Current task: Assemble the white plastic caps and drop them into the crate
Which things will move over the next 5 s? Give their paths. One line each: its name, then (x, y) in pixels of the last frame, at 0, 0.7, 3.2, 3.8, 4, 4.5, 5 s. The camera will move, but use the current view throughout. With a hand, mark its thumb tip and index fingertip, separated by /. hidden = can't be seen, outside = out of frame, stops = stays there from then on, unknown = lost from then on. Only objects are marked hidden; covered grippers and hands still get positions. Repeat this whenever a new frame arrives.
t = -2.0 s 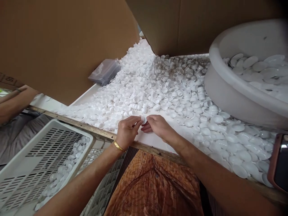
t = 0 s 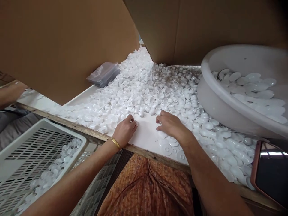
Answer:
white plastic disc: (160, 123) (143, 126) hidden hidden hidden hidden hidden
white plastic cup-shaped cap: hidden hidden (138, 135) (138, 135) (135, 134) (137, 123) (141, 119)
white plastic disc: hidden hidden hidden hidden hidden (157, 127) (151, 122)
right hand: (160, 128)/(159, 124) (143, 123)/(142, 122) (152, 125)/(151, 123) (161, 128)/(161, 127) (160, 127)/(159, 125) (162, 127)/(162, 127) (153, 120)/(151, 119)

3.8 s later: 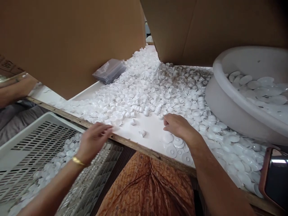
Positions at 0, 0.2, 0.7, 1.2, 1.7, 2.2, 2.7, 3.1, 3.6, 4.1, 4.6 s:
white plastic cup-shaped cap: (143, 133) (140, 132) (141, 122) (146, 117) (153, 119) (153, 116) (146, 114) (148, 116) (152, 114) (149, 117) hidden
white plastic disc: hidden hidden (163, 126) (156, 121) (155, 119) (156, 113) (148, 111) (149, 113) (153, 111) (150, 113) hidden
left hand: (111, 129)/(111, 128) (145, 133)/(138, 136) (147, 124)/(143, 121) (147, 118)/(146, 121) (153, 121)/(154, 122) (155, 119)/(155, 120) (148, 115)/(150, 111) (146, 117)/(150, 116) (151, 114)/(154, 114) (147, 115)/(151, 114) (68, 140)/(70, 140)
right hand: (166, 128)/(166, 126) (165, 127)/(164, 125) (168, 127)/(168, 127) (159, 119)/(156, 118) (156, 116)/(156, 116) (154, 111)/(156, 113) (148, 118)/(147, 112) (149, 119)/(148, 113) (154, 116)/(152, 110) (150, 119)/(147, 110) (164, 141)/(162, 133)

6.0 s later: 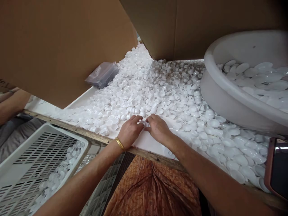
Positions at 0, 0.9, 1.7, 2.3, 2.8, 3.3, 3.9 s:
white plastic cup-shaped cap: (142, 123) (144, 117) (146, 116) (143, 117) hidden hidden hidden
white plastic disc: (147, 123) (145, 114) (147, 113) (144, 114) hidden hidden hidden
white plastic cup-shaped cap: hidden hidden hidden hidden hidden (129, 114) (142, 122)
white plastic disc: hidden hidden hidden hidden (159, 131) (148, 125) (145, 122)
left hand: (143, 126)/(142, 130) (143, 118)/(140, 112) (146, 117)/(149, 115) (143, 119)/(144, 118) (48, 172)/(53, 170) (127, 119)/(130, 118) (141, 125)/(144, 124)
right hand: (145, 128)/(146, 123) (145, 117)/(143, 113) (148, 118)/(145, 113) (145, 121)/(142, 112) (159, 137)/(158, 132) (150, 127)/(147, 126) (146, 124)/(141, 117)

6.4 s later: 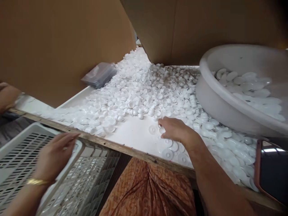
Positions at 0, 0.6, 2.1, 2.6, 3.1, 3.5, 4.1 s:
white plastic cup-shaped cap: hidden (136, 120) (141, 119) (142, 118) (141, 114) (141, 117) (143, 119)
white plastic disc: (162, 130) (150, 121) (143, 117) (143, 116) (142, 112) (142, 114) (144, 115)
right hand: (163, 136)/(161, 129) (149, 125)/(146, 120) (146, 119)/(144, 114) (144, 117)/(142, 114) (144, 114)/(144, 111) (144, 120)/(142, 114) (146, 120)/(145, 114)

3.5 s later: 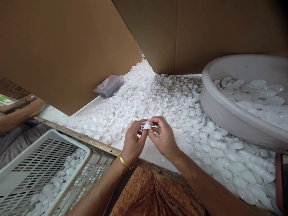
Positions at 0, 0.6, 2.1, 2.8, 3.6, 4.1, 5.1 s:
white plastic cup-shaped cap: (147, 126) (149, 128) (155, 125) hidden hidden hidden hidden
white plastic disc: (148, 123) (150, 124) (153, 123) hidden hidden hidden hidden
white plastic cup-shaped cap: hidden hidden hidden hidden (135, 138) (141, 136) (144, 128)
white plastic disc: hidden hidden hidden (160, 132) (151, 136) (146, 135) (147, 127)
left hand: (147, 128)/(149, 121) (149, 127)/(152, 125) (155, 129)/(155, 128) (74, 153)/(71, 155) (136, 140)/(136, 142) (141, 140)/(144, 140) (144, 132)/(146, 131)
right hand: (150, 129)/(148, 123) (152, 129)/(151, 124) (152, 125)/(154, 122) (159, 136)/(158, 131) (158, 152)/(159, 144) (145, 139)/(142, 135) (148, 132)/(143, 121)

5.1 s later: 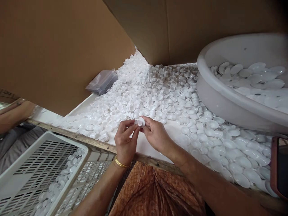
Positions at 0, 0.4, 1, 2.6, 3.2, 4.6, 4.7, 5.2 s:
white plastic cup-shaped cap: (138, 123) (141, 121) (144, 119) hidden hidden hidden hidden hidden
white plastic disc: (141, 122) (143, 120) (145, 117) hidden hidden hidden hidden hidden
white plastic cup-shaped cap: hidden hidden hidden (146, 129) (146, 123) (147, 121) (147, 121) (141, 124)
white plastic disc: hidden hidden hidden hidden (156, 126) (146, 118) (146, 119) (141, 122)
left hand: (138, 127)/(140, 126) (140, 126)/(143, 124) (142, 123)/(139, 115) unknown
right hand: (143, 127)/(138, 116) (145, 126)/(139, 115) (144, 121)/(141, 117) (161, 141)/(162, 135) (152, 122)/(152, 124) (150, 123)/(142, 117) (150, 122)/(142, 117) (144, 130)/(139, 111)

